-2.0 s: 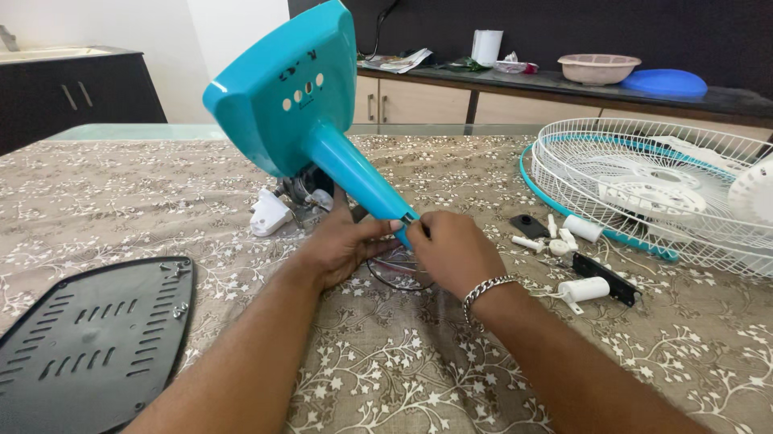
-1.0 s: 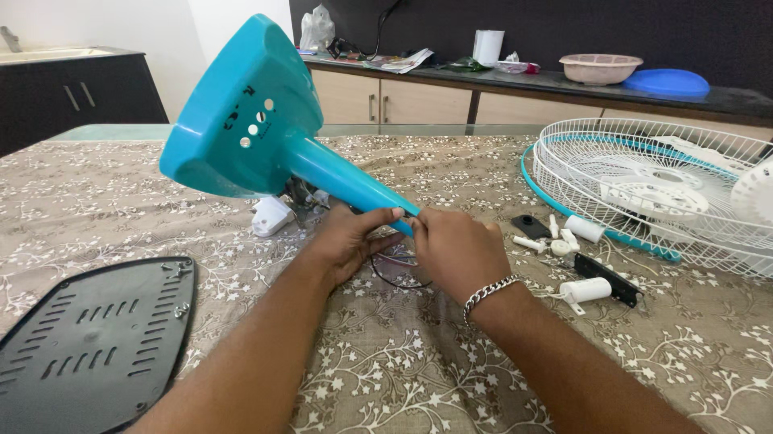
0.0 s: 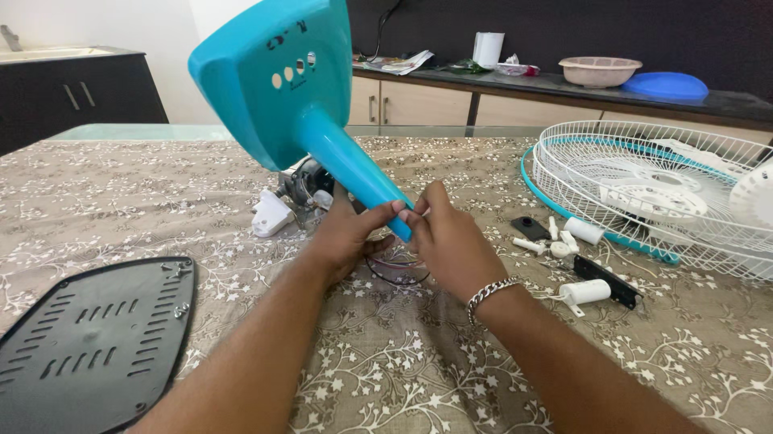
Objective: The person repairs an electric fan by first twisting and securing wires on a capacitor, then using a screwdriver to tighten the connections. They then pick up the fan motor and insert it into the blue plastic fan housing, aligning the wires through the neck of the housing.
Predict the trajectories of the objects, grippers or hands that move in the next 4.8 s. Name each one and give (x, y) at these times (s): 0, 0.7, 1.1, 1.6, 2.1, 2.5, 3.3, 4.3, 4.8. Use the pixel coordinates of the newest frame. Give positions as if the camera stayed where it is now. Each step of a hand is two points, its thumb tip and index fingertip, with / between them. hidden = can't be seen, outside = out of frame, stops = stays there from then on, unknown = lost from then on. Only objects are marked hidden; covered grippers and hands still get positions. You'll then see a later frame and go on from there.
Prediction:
blue plastic fan housing: (303, 118) (293, 119) (294, 116) (288, 122) (295, 121) (260, 133) (273, 123) (284, 120) (302, 118)
bundle of motor wires: (395, 269) (400, 259) (404, 257) (403, 256) (398, 256) (391, 242) (396, 242) (390, 249) (390, 249)
left hand: (398, 206)/(358, 169) (379, 181)/(367, 165) (379, 184)/(360, 164) (397, 205)/(357, 172) (399, 213)/(363, 181) (380, 198)/(367, 186) (386, 195)/(350, 168) (396, 208)/(339, 169) (393, 209)/(342, 165)
right hand: (405, 214)/(421, 215) (413, 207)/(419, 206) (408, 210)/(406, 203) (413, 217)/(412, 213) (411, 214)/(433, 224) (415, 212)/(411, 224) (404, 219)/(405, 209) (403, 222)/(406, 224) (401, 223)/(402, 224)

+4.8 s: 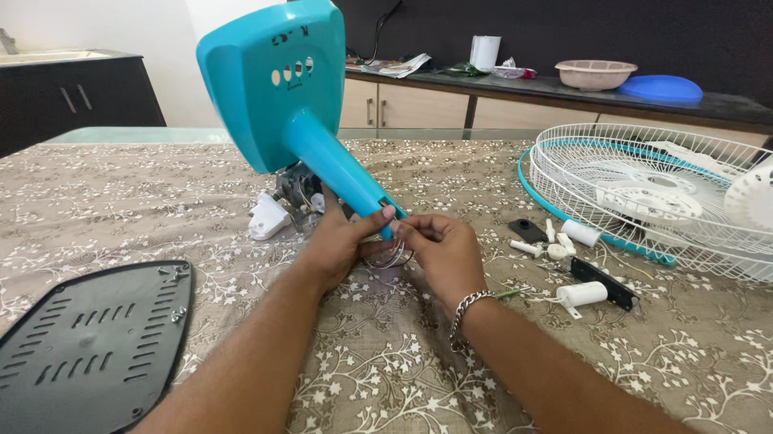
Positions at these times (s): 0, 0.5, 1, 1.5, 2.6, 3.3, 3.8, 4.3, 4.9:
blue plastic fan housing: (298, 122) (279, 122) (275, 120) (269, 124) (303, 118) (265, 128) (271, 100) (278, 77) (356, 115)
bundle of motor wires: (386, 253) (385, 252) (380, 241) (391, 239) (394, 247) (388, 225) (388, 236) (386, 241) (387, 246)
left hand: (389, 213)/(338, 168) (379, 207)/(355, 172) (375, 190)/(351, 165) (376, 195)/(353, 169) (391, 212)/(346, 168) (373, 191)/(347, 174) (382, 198)/(336, 156) (385, 212)/(326, 149) (384, 230)/(337, 158)
right hand: (397, 227)/(399, 228) (391, 228)/(391, 225) (384, 230)/(399, 224) (401, 221)/(400, 214) (399, 225)/(432, 220) (370, 240)/(398, 234) (400, 222)/(395, 218) (402, 224)/(399, 228) (391, 241)/(410, 234)

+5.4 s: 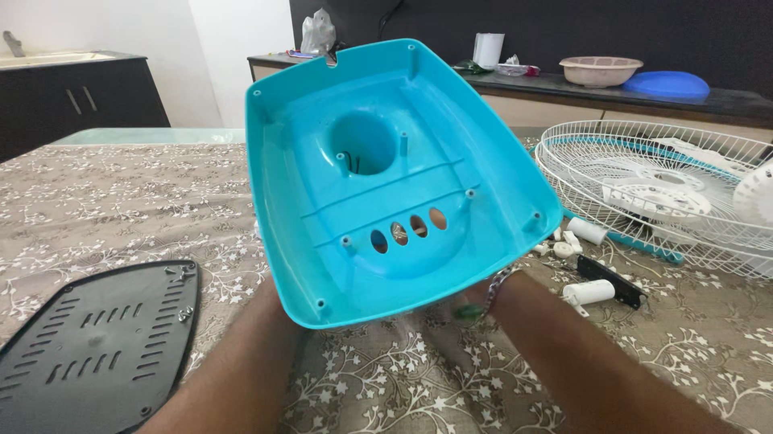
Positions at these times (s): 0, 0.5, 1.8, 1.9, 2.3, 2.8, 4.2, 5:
blue plastic fan housing: (393, 181) (417, 231) (458, 238) (469, 237) (477, 250) (483, 253) (491, 190) (497, 181)
bundle of motor wires: (355, 164) (373, 194) hidden hidden (362, 253) (361, 253) (327, 197) (334, 200)
left hand: (379, 237)/(370, 190) (381, 235)/(375, 198) (389, 252)/(386, 193) (386, 261)/(384, 187) (361, 227)/(357, 191) (373, 273)/(362, 252) (338, 201)/(335, 193) (309, 195)/(332, 215)
right hand: (426, 215)/(414, 215) (489, 103)/(490, 116) (433, 206)/(434, 202) (442, 209)/(448, 207) (462, 230)/(463, 231) (481, 198)/(519, 173) (520, 79)/(511, 96) (522, 69)/(515, 73)

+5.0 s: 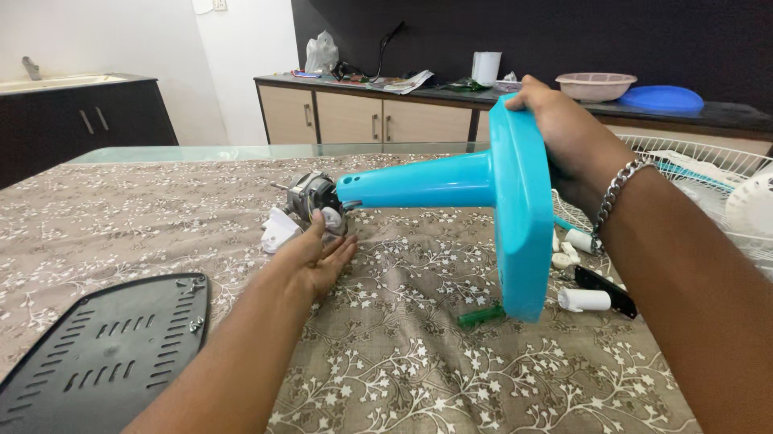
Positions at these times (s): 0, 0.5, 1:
bundle of motor wires: (341, 215) (320, 204) (315, 198)
left hand: (317, 210)/(338, 229) (318, 201)/(326, 209) (304, 195)/(320, 206)
right hand: (515, 93)/(510, 96) (520, 92)/(514, 105) (515, 103)/(499, 134)

